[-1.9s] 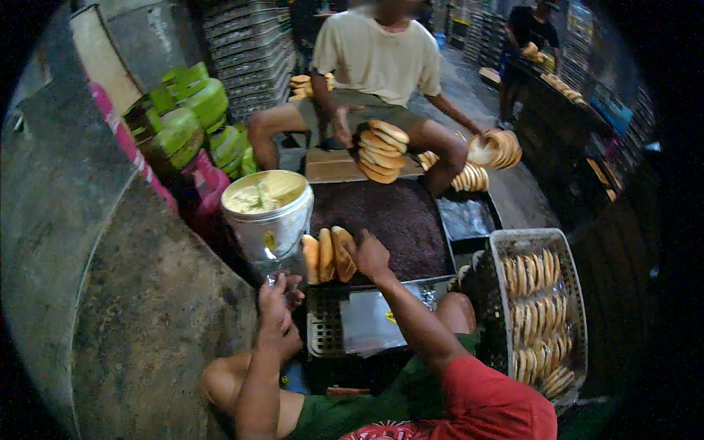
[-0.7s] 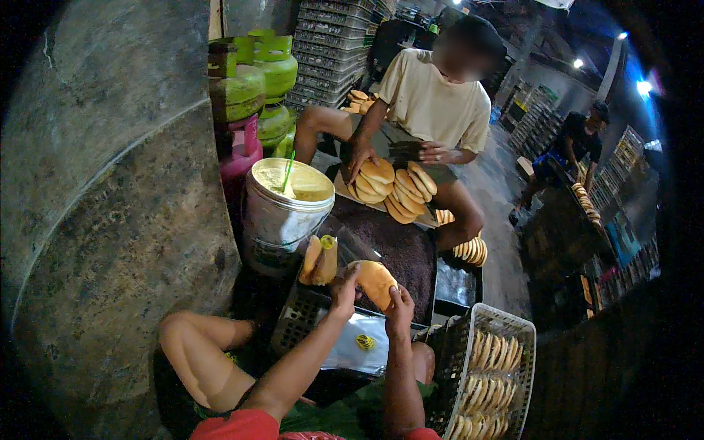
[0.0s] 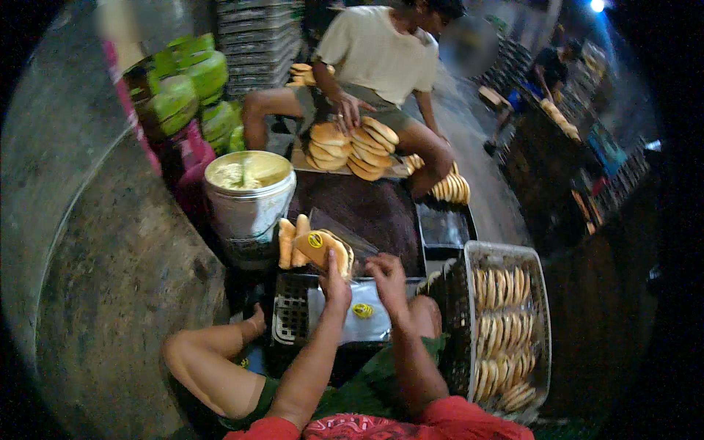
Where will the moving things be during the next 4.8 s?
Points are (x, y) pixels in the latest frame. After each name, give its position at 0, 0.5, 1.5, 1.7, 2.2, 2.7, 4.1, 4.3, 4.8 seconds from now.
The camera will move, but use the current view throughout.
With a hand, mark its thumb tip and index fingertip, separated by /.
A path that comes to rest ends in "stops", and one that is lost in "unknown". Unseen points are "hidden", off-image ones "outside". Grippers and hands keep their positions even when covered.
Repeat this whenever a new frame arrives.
golden bread bun: (327, 252) (530, 320) (527, 382) (507, 401) stops
golden bread bun: (301, 236) (301, 236) (301, 236) (301, 236) (318, 245) (331, 227) (378, 275) (462, 329) (520, 402)
clear plastic bag with yellow logo: (332, 244) (536, 316) (526, 385) (505, 405) stops
clear plastic bag with yellow logo: hidden hidden (329, 242) (307, 245) (243, 217) (239, 219) (382, 263) (468, 322) (521, 405)
left hand: (332, 253)/(334, 250) (319, 299)/(317, 282) (309, 257)/(306, 259) (284, 249)/(290, 256) (245, 242)/(253, 245) (262, 232)/(268, 234) (372, 281)/(381, 285) (400, 306)/(401, 311) (432, 292)/(437, 291)
right hand: (371, 263)/(376, 260) (511, 326)/(513, 329) (492, 357)/(510, 353) (401, 280)/(409, 276) (328, 226)/(332, 229) (350, 226)/(349, 230) (402, 269)/(403, 267) (474, 326)/(487, 320) (517, 408)/(530, 416)

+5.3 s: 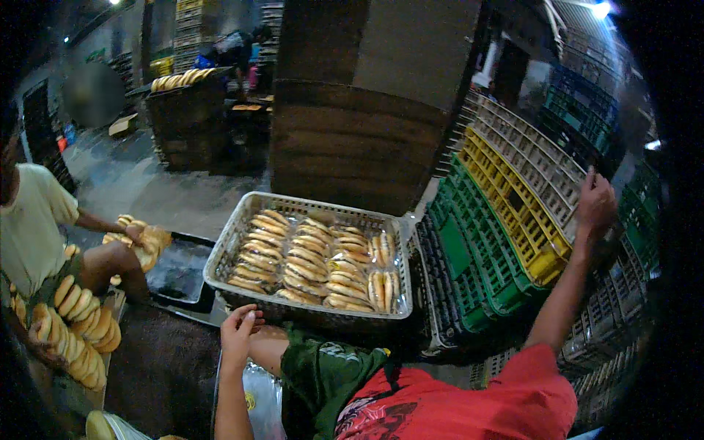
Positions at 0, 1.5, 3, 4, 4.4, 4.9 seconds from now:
beige perforated plastic crate: (533, 165) (307, 233) stops
left hand: (251, 314)/(254, 307) (294, 334)/(289, 322) (254, 333)/(240, 326) outside (232, 426)/(218, 433) (222, 422)/(218, 419)
right hand: (590, 164)/(597, 173) (393, 271)/(399, 270) (309, 341)/(311, 338) (356, 339)/(357, 336) (307, 339)/(300, 335) (262, 404)/(252, 398)

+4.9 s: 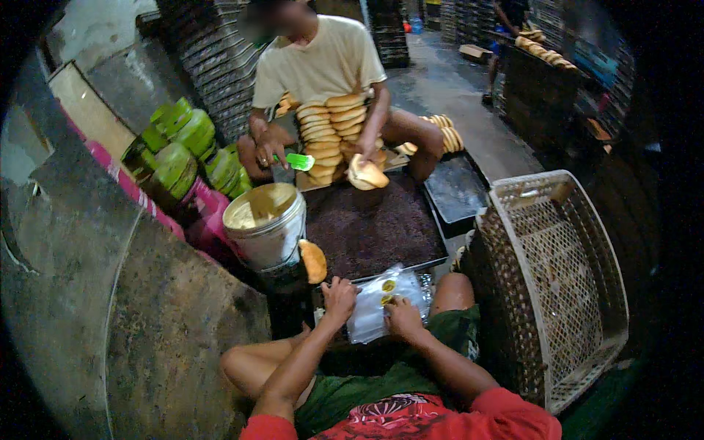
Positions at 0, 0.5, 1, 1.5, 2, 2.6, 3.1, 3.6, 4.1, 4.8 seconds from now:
golden bread bun: (313, 261) (313, 261) (322, 245) (339, 247) (334, 246) (321, 247) (391, 226) (521, 225) hidden hidden
golden bread bun: hidden hidden hidden hidden hidden (322, 141) (322, 141) (322, 141) (322, 141) (345, 236)
clear plastic bag with yellow logo: (374, 293) (283, 248) (251, 247) (286, 247) (310, 226) (318, 236) (384, 212) (518, 217) hidden hidden
clear plastic bag with yellow logo: hidden hidden hidden hidden hidden hidden hidden hidden (362, 262) (290, 254)
left hand: (354, 291)/(355, 287) (290, 268)/(294, 272) (259, 261)/(269, 261) (309, 247)/(316, 243) (331, 240)/(331, 236) (323, 242)/(330, 238) (371, 273)/(365, 266) (353, 297)/(353, 287) (337, 275)/(336, 274) (291, 254)/(298, 253)
right hand: (386, 319)/(388, 308) (323, 234)/(335, 234) (332, 241)/(339, 229) (357, 252)/(355, 243) (353, 256)/(349, 249) (342, 253)/(338, 250) (396, 213)/(405, 208) (515, 211)/(526, 214) (393, 299)/(396, 291) (364, 240)/(364, 231)

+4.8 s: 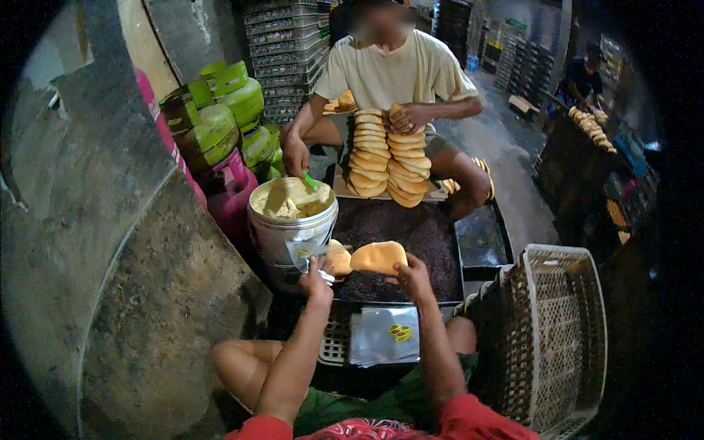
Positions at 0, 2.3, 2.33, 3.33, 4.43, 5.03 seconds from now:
golden bread bun: (380, 257) hidden hidden (549, 293) stops
golden bread bun: hidden (364, 261) (364, 261) (397, 270) (426, 266) (548, 287)
clear plastic bag with yellow logo: hidden (349, 258) (345, 256) (351, 257) (422, 256) (547, 278)
left hand: (313, 258)/(319, 258) (339, 279)/(343, 283) (332, 275)/(339, 281) (358, 263)/(371, 259) (415, 277)/(416, 272) (369, 311)/(366, 309)
right hand: (394, 265)/(394, 256) (422, 250)/(432, 246) (394, 253)/(405, 250) (415, 275)/(413, 272) (428, 262)/(438, 256) (544, 265)/(553, 270)

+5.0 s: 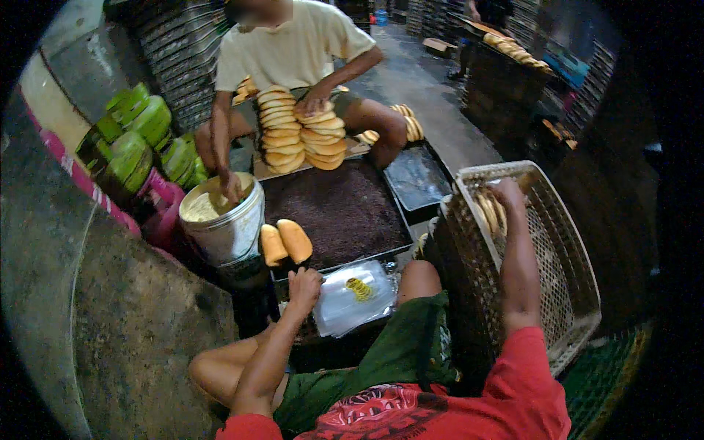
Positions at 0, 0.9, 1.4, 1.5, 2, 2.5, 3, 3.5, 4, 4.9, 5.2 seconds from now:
golden bread bun: (295, 240) (312, 226) (317, 241) (317, 247) (299, 246) (288, 253) (521, 191) hidden hidden hidden hidden
golden bread bun: hidden (293, 234) (293, 234) (293, 234) (293, 234) (293, 234) (293, 234) (293, 234) (302, 237) (297, 243) (294, 249)
clear plastic bag with yellow logo: hidden (245, 245) (252, 252) (261, 252) (290, 233) (298, 241) (516, 184) hidden hidden hidden hidden
clear plastic bag with yellow logo: hidden hidden hidden hidden hidden hidden hidden (290, 242) (233, 250) (273, 228) (270, 243)
left hand: (322, 280)/(319, 280) (263, 252)/(269, 249) (291, 241)/(295, 239) (291, 241)/(295, 238) (322, 254)/(331, 255) (297, 250)/(306, 240) (321, 287)/(314, 280) (279, 259)/(282, 260) (249, 264)/(256, 265) (309, 245)/(308, 236) (260, 248)/(269, 239)
right hand: (487, 187)/(500, 189) (332, 227)/(329, 217) (333, 258)/(336, 243) (331, 261)/(337, 246) (324, 262)/(321, 244) (358, 231)/(365, 220) (514, 187)/(522, 180) (432, 161)/(441, 157) (303, 224)/(315, 212) (328, 241)/(328, 236) (321, 246)/(324, 242)

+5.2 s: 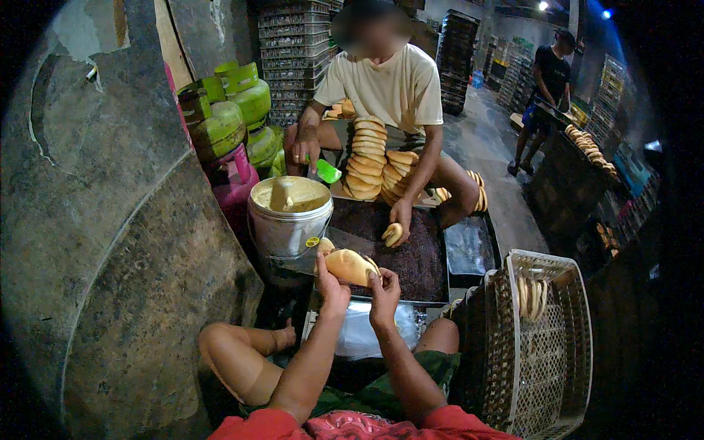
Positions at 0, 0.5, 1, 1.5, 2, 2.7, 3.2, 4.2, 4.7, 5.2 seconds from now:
golden bread bun: (352, 267) (400, 268) (551, 290) (551, 293) (551, 297) (551, 297) (551, 297) (551, 297) (551, 297) hidden
golden bread bun: (393, 233) (393, 233) (393, 233) (393, 233) (351, 252) (352, 276) (334, 270) (554, 291) (557, 295) hidden
clear plastic bag with yellow logo: (328, 254) (400, 255) (549, 286) hidden hidden hidden hidden hidden hidden hidden
clear plastic bag with yellow logo: hidden hidden hidden (341, 264) (287, 244) (344, 271) (331, 255) (550, 289) (553, 295) hidden
clear plastic bag with yellow logo: hidden hidden hidden hidden hidden hidden hidden (365, 315) (359, 268) (290, 259)
left hand: (317, 255)/(327, 251) (396, 281)/(396, 284) (347, 305)/(347, 302) (327, 272)/(326, 273) (293, 260)/(296, 262) (330, 260)/(333, 264) (327, 261)/(333, 258) (350, 303)/(345, 299) (340, 287)/(343, 287) (293, 260)/(294, 262)
right hand: (373, 275)/(376, 272) (402, 271)/(408, 271) (551, 282)/(559, 289) (456, 224)/(467, 220) (365, 252)/(372, 248) (370, 274)/(373, 271) (356, 284)/(357, 279) (550, 291)/(552, 290) (566, 281)/(567, 290) (549, 231)/(557, 223)

